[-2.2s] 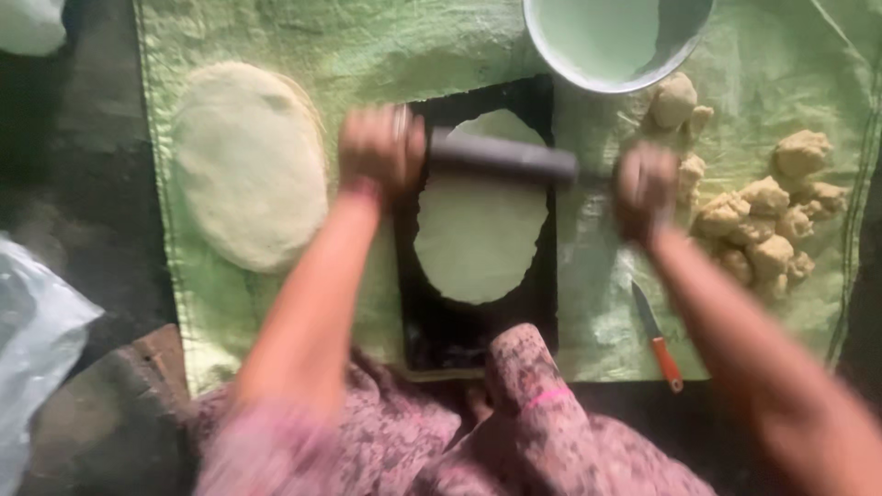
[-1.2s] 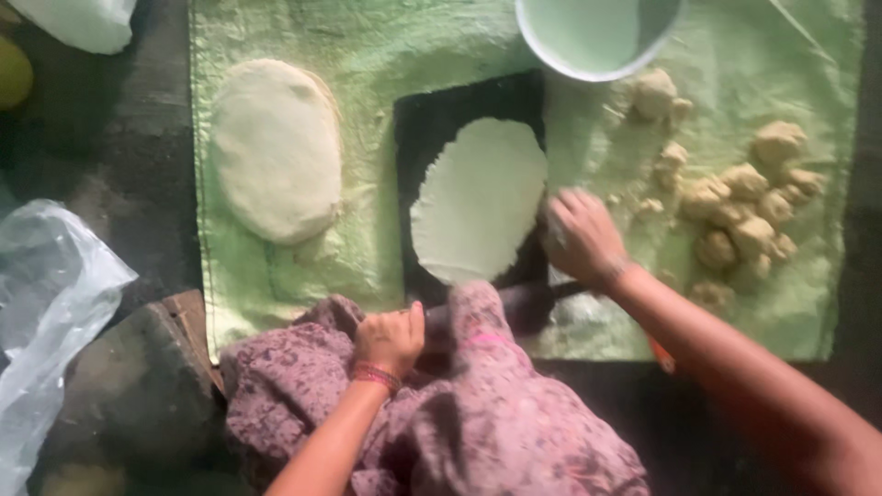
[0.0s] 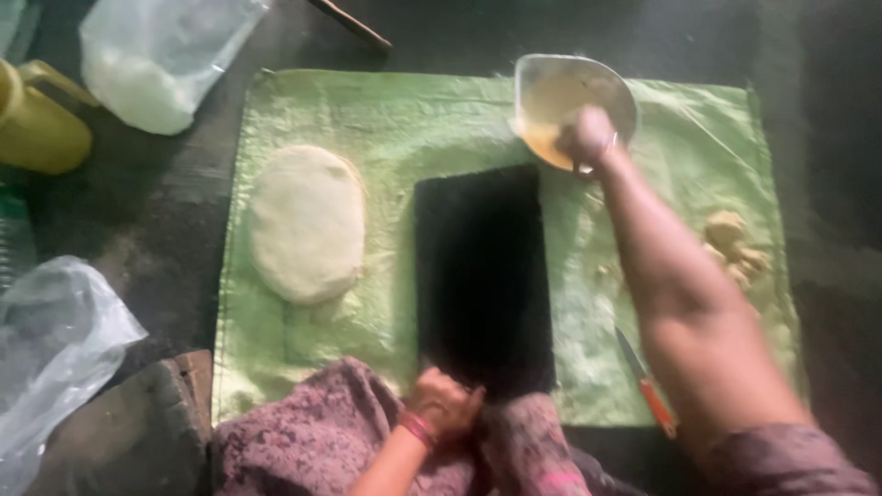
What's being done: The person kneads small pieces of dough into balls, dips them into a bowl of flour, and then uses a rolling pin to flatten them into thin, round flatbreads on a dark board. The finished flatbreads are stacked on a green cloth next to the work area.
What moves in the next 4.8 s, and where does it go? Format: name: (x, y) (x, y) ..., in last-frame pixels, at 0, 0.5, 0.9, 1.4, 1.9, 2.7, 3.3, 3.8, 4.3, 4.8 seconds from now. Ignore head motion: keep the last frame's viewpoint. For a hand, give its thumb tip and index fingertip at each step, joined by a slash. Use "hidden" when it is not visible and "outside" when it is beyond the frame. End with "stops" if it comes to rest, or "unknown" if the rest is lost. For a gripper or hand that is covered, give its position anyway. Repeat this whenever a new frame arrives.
dark rolling pin: hidden (500, 419) (503, 412) (477, 408) (531, 290) (507, 298) (498, 260) (525, 405) hidden hidden
thin oval flatbread: (554, 121) (547, 80) (469, 245) (497, 297) (497, 297) (497, 297) (497, 297) (489, 252) (503, 258) (461, 195)
left hand: (482, 391)/(458, 407) (480, 391)/(460, 410) (485, 387)/(465, 405) (427, 376)/(403, 396) (496, 218)/(490, 197) (443, 260)/(436, 251) (423, 227)/(416, 243) (442, 398)/(434, 409) (455, 416)/(443, 431) (457, 414)/(444, 426)
right hand: (558, 136)/(560, 135) (573, 114)/(571, 89) (486, 297)/(480, 293) (562, 391)/(564, 381) (621, 328)/(615, 327) (603, 314)/(601, 322) (594, 264)/(596, 271) (512, 228)/(510, 189) (543, 209)/(538, 204) (474, 248)/(474, 250)

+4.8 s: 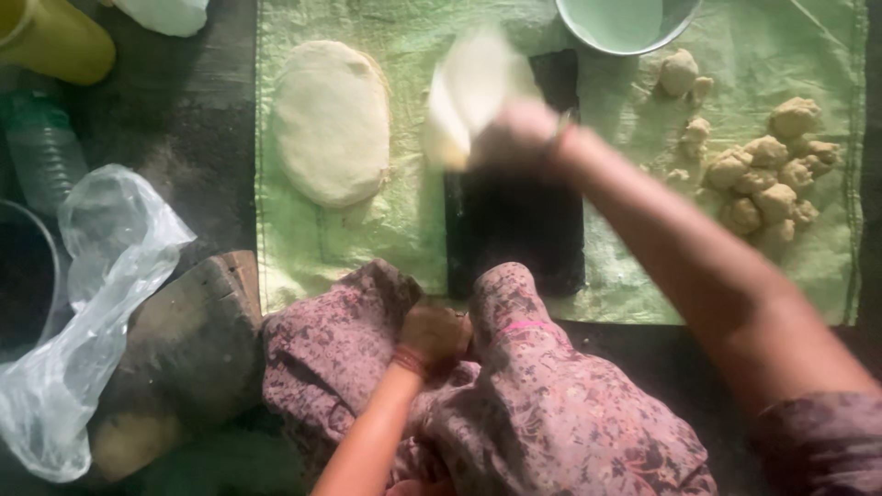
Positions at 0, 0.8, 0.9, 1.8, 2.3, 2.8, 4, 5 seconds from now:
dark rolling pin: hidden (492, 332) (491, 323) (518, 258) (516, 152) (531, 109) (488, 293) (564, 321)
thin oval flatbread: (478, 94) (524, 164) (527, 179) (515, 168) (515, 168) (515, 168) (515, 168) (509, 158)
left hand: (470, 320)/(457, 331) (477, 303)/(457, 321) (469, 302)/(453, 316) (460, 266)/(447, 225) (449, 112)/(437, 83) (476, 40)/(460, 22) (448, 283)/(441, 305) (467, 295)/(451, 303)
right hand: (493, 156)/(494, 159) (528, 237)/(516, 215) (531, 269)/(521, 247) (589, 263)/(590, 224) (608, 158)/(614, 158) (648, 120)/(649, 129) (575, 206)/(567, 180) (578, 215)/(542, 212)

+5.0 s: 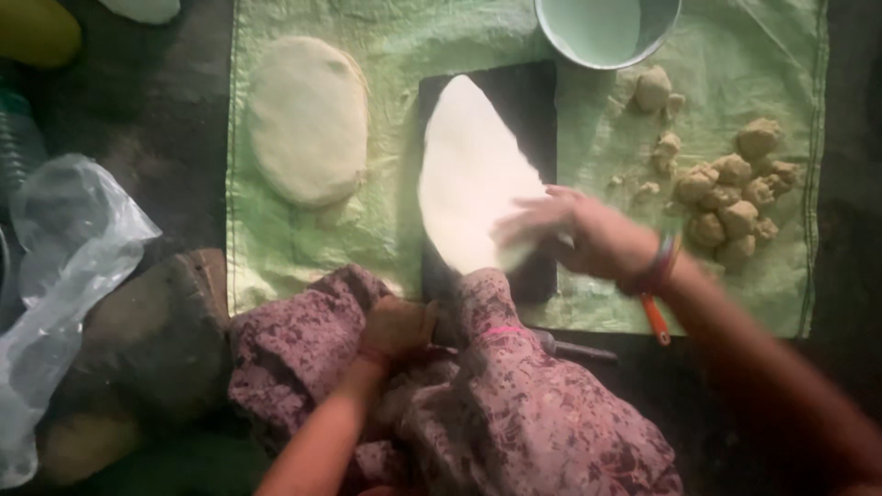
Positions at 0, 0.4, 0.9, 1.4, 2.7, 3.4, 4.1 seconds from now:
dark rolling pin: (531, 340) (491, 320) (498, 238) (507, 146) (471, 309) (478, 313) (478, 313)
thin oval flatbread: (477, 179) (484, 205) (484, 205) (484, 205) (487, 174) (280, 59) (294, 113)
left hand: (436, 315)/(419, 323) (425, 279)/(407, 293) (449, 188)/(442, 151) (451, 74)/(442, 38) (426, 285)/(405, 311) (389, 254)/(394, 268) (394, 257)/(394, 265)
right hand: (543, 239)/(508, 235) (593, 332)/(590, 324) (600, 271)/(594, 282) (606, 186)/(602, 200) (554, 204)/(552, 199) (305, 122)/(299, 123) (432, 174)/(423, 158)

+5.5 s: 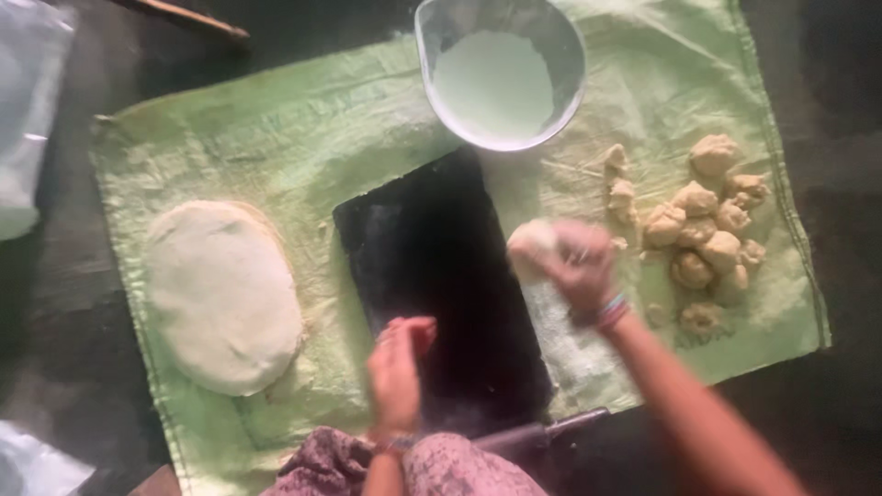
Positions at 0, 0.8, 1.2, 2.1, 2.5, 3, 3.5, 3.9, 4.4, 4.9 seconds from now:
large smooth piece of dough: (533, 248) (528, 380) (542, 354) (536, 346) (514, 363) (508, 356) (502, 350) (495, 347) (515, 336) (522, 342)
left hand: (405, 323)/(432, 321) (442, 308)/(485, 320) (484, 294)/(510, 326) (474, 311)/(502, 307) (436, 302)/(484, 321) (441, 288)/(481, 309) (428, 290)/(475, 309) (424, 284)/(474, 311) (428, 280)/(479, 299) (439, 280)/(492, 306)
right hand: (525, 246)/(535, 242) (545, 378)/(535, 368) (557, 318)/(549, 314) (547, 305)/(533, 335) (545, 325)/(516, 350) (542, 325)/(521, 347) (526, 317)/(515, 341) (509, 321)/(516, 341) (537, 288)/(528, 314) (542, 297)/(537, 332)

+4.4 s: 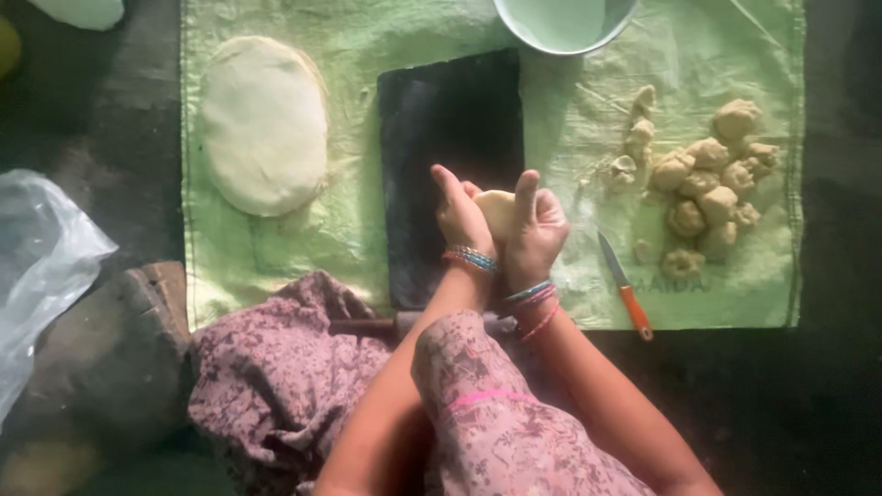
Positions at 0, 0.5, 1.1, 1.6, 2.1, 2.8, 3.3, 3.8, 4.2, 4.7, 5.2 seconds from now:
dark rolling pin: (427, 322) (427, 322) (427, 322) (427, 322) (427, 322) (427, 322) (456, 315) (465, 286) (474, 275) (470, 136) (464, 118)
large smooth piece of dough: (496, 214) (500, 209) (486, 209) (504, 222) (504, 212) (549, 30) (548, 42) (551, 26) (473, 214) (474, 191) (474, 191)
left hand: (434, 161)/(474, 195) (443, 155)/(484, 197) (431, 152)/(470, 197) (446, 172)/(481, 210) (465, 162)/(494, 210) (336, 243)/(355, 260) (411, 376)/(410, 335) (416, 337)/(424, 320) (413, 320)/(423, 308) (419, 134)/(409, 110) (422, 137)/(416, 104)
right hand: (527, 177)/(512, 201) (528, 176)/(516, 211) (512, 174)/(514, 206) (537, 178)/(520, 209) (505, 187)/(517, 216) outside (553, 32)/(561, 25) (552, 39)/(570, 25) (487, 189)/(488, 173) (584, 197)/(586, 200) (580, 212)/(589, 193)

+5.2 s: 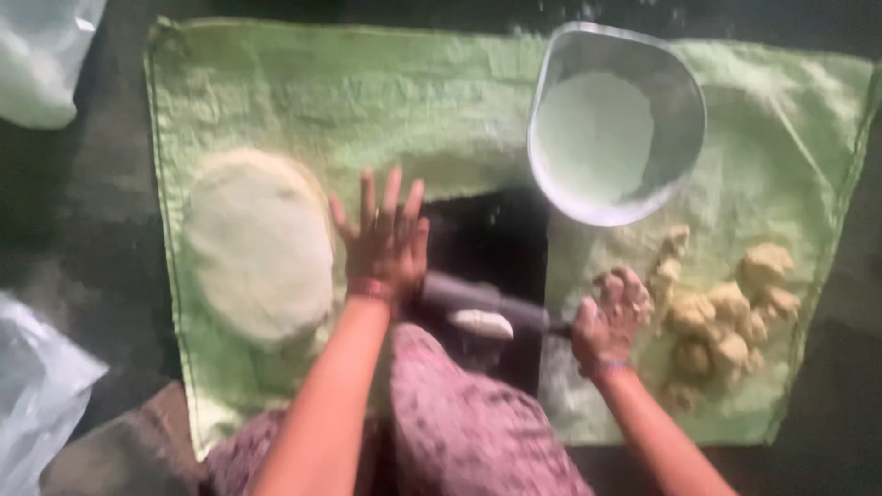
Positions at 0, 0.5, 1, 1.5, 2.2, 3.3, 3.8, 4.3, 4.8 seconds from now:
dark rolling pin: (485, 304) (485, 263) (476, 259) (479, 280) (475, 242) (497, 324) (511, 389) (524, 453) (497, 372)
large smooth piece of dough: (481, 320) (481, 320) (481, 320) (481, 320) (481, 320) (481, 320) (503, 248) (494, 385) (494, 385)
left hand: (421, 227)/(416, 189) (410, 203)/(404, 163) (402, 198)/(401, 157) (411, 209)/(408, 167) (399, 166)/(387, 141) (411, 276)/(399, 293) (448, 426)/(439, 435) (428, 387)/(415, 406) (409, 332)/(393, 339)
right hand: (584, 305)/(596, 283) (598, 269)/(607, 253) (594, 270)/(598, 268) (601, 291)/(600, 296) (595, 259)/(598, 268) (597, 296)/(599, 276) (465, 254)/(469, 244) (559, 373)/(566, 371) (614, 320)/(609, 320)

